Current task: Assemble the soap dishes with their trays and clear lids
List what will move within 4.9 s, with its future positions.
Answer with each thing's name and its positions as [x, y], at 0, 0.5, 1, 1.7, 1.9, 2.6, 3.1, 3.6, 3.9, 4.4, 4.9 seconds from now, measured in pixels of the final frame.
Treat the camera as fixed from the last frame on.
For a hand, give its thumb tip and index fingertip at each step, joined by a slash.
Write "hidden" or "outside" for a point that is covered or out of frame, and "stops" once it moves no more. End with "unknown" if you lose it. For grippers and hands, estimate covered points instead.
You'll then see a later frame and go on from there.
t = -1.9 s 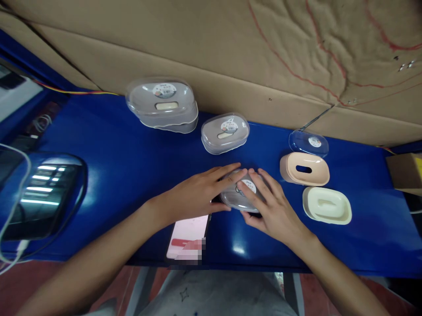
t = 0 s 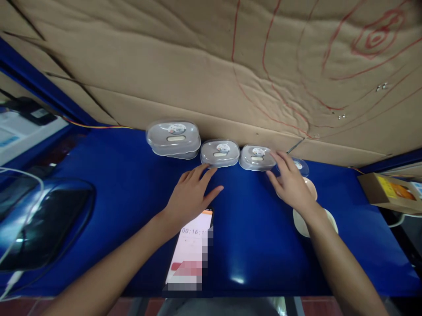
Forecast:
peach soap dish: [311, 189] [276, 181] [269, 182] [269, 182] [269, 182] [269, 182] [259, 184] [271, 183] [261, 200] [253, 204] [246, 206]
cream soap tray: [310, 223] [310, 223] [305, 221] [263, 217] [260, 218] [252, 219] [247, 216] [244, 210] [231, 212] [234, 217] [245, 208]
left hand: [221, 186]/[216, 169] [218, 183]/[212, 164] [226, 195]/[225, 177] [240, 245]/[250, 210] [239, 240]/[249, 203] [234, 241]/[250, 199] [232, 242]/[239, 194] [235, 237]/[235, 189] [239, 236]/[235, 177] [240, 241]/[234, 174] [236, 233]/[232, 175]
right hand: [270, 171]/[269, 152] [270, 203]/[265, 182] [292, 198]/[282, 191] [279, 247]/[267, 219] [270, 242]/[260, 206] [265, 241]/[265, 224] [268, 200]/[273, 177] [276, 201]/[286, 180] [267, 223]/[274, 191] [256, 231]/[261, 203] [253, 240]/[252, 212]

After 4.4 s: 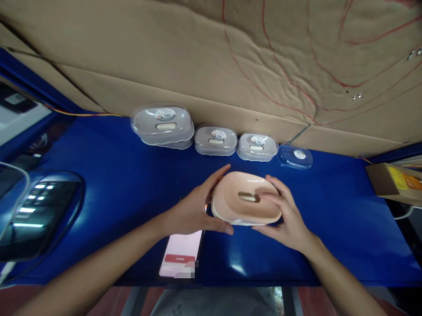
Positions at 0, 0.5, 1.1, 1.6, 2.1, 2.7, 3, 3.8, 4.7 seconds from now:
peach soap dish: [249, 197] [241, 200] [240, 192] [235, 188] [234, 190] [238, 212] [244, 204] [276, 174] [300, 157]
cream soap tray: [228, 211] [240, 202] [240, 192] [235, 187] [234, 190] [240, 210] [244, 201] [275, 173] [298, 157]
clear lid with sticker: [295, 156] [295, 156] [295, 156] [293, 156] [285, 175] [248, 213] [247, 203] [278, 172] [302, 154]
left hand: [234, 236]/[230, 165] [229, 229]/[228, 166] [227, 184]/[236, 177] [217, 172]/[231, 173] [218, 173]/[232, 176] [241, 211]/[244, 194] [233, 213]/[238, 186] [224, 193]/[229, 178] [208, 169]/[209, 146]
right hand: [253, 224]/[258, 196] [249, 233]/[248, 205] [262, 205]/[264, 175] [285, 172]/[294, 155] [276, 190]/[285, 165] [245, 254]/[241, 215] [268, 207]/[262, 178] [293, 171]/[293, 165] [292, 176]/[289, 174]

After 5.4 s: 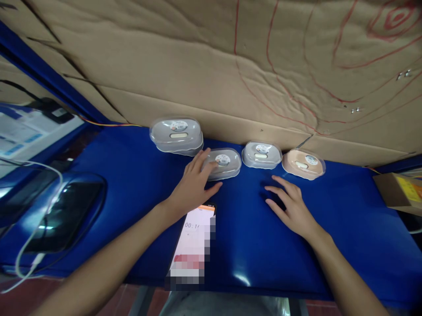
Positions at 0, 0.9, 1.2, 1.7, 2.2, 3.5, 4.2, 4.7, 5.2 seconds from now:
grey soap dish: [221, 165] [237, 189] [237, 189] [241, 192] [242, 196] [251, 209] [236, 188] [235, 184] [237, 185]
cream soap tray: [221, 164] [236, 187] [236, 187] [244, 190] [245, 195] [255, 209] [261, 214] [258, 217] [256, 223]
clear lid with sticker: [222, 162] [238, 185] [238, 186] [242, 186] [225, 165] [228, 158] stops
left hand: [218, 181]/[219, 168] [193, 151]/[188, 151] [223, 186]/[223, 167] [233, 203]/[233, 174] [216, 177]/[218, 159] [239, 228]/[245, 195] [228, 204]/[231, 180] [229, 202]/[233, 180] [232, 202]/[237, 186]
right hand: [269, 201]/[266, 189] [256, 214]/[256, 185] [256, 213]/[256, 185] [255, 213]/[265, 180] [260, 213]/[252, 204] [259, 232]/[263, 186] [271, 228]/[268, 191] [269, 235]/[262, 199] [267, 177]/[270, 158]

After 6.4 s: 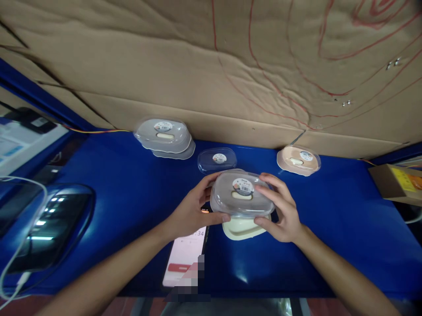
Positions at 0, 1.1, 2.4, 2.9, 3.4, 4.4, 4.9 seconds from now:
grey soap dish: [242, 197] [240, 198] [252, 204] [279, 186] [273, 183] stops
cream soap tray: [242, 196] [241, 198] [225, 209] [234, 195] [236, 198] [292, 216] [290, 213]
clear lid with sticker: [243, 191] [259, 157] stops
left hand: [232, 220]/[227, 176] [233, 224]/[230, 176] [230, 236]/[228, 179] [222, 217]/[217, 171] [227, 221]/[222, 173] [232, 229]/[238, 187] [232, 224]/[242, 193]
right hand: [253, 220]/[253, 187] [254, 225]/[251, 179] [271, 243]/[256, 197] [284, 199]/[284, 177] [278, 196]/[279, 171] [301, 234]/[289, 207] [298, 227]/[285, 205]

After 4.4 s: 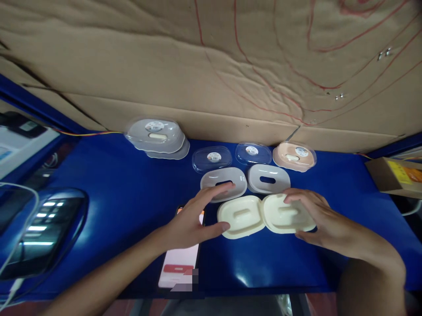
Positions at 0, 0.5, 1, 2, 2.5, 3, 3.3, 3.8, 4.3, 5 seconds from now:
grey soap dish: [224, 183] [224, 183] [224, 183] [224, 185] [225, 184] [224, 183] [224, 182] [224, 182] [223, 198] [233, 210]
cream soap tray: [241, 217] [241, 217] [241, 217] [241, 217] [241, 217] [241, 217] [240, 219] [236, 217] [207, 181] [218, 175]
cream soap tray: [288, 213] [286, 209] [294, 206] stops
left hand: [227, 229]/[231, 186] [226, 223]/[235, 192] [225, 219]/[235, 199] [216, 194]/[215, 176] [219, 200]/[219, 178] [219, 200]/[217, 178] [220, 201]/[219, 178] [232, 252]/[237, 192] [207, 198]/[200, 156] [213, 193]/[204, 158]
right hand: [298, 231]/[285, 204] [294, 224]/[281, 202] [291, 186]/[288, 176] [267, 201]/[266, 205] [263, 202]/[260, 202] [252, 240]/[240, 205] [253, 237]/[240, 207] [249, 240]/[247, 203] [245, 217]/[248, 183] [238, 242]/[236, 225]

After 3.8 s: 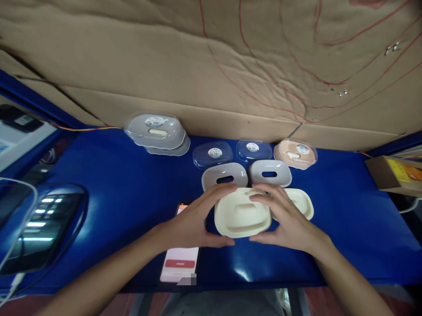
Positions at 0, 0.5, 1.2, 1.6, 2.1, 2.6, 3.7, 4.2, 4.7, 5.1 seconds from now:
grey soap dish: [225, 177] [225, 194] [233, 207] [237, 208] [244, 206] [246, 196] [233, 204] [208, 173] [194, 166] [191, 163]
cream soap tray: [243, 212] [217, 174] [219, 171] [218, 169] [209, 161] [209, 192] [232, 202] [203, 167] [190, 161] [188, 158]
clear lid with sticker: [212, 154] [212, 154] [212, 154] [212, 154] [212, 154] [212, 154] [212, 154] [212, 154] [221, 177] [226, 170]
left hand: [233, 247]/[238, 189] [209, 195]/[202, 153] [214, 189]/[205, 155] [214, 193]/[207, 157] [208, 193]/[197, 150] [220, 232]/[223, 171] [224, 241]/[229, 173] [187, 169]/[196, 163] [173, 164]/[177, 157] [170, 162]/[172, 153]
right hand: [250, 236]/[248, 200] [246, 213]/[249, 180] [238, 238]/[237, 222] [246, 221]/[234, 205] [256, 226]/[244, 208] [255, 226]/[253, 194] [245, 231]/[239, 198] [248, 171]/[236, 150] [221, 195]/[220, 173] [233, 189]/[230, 171]

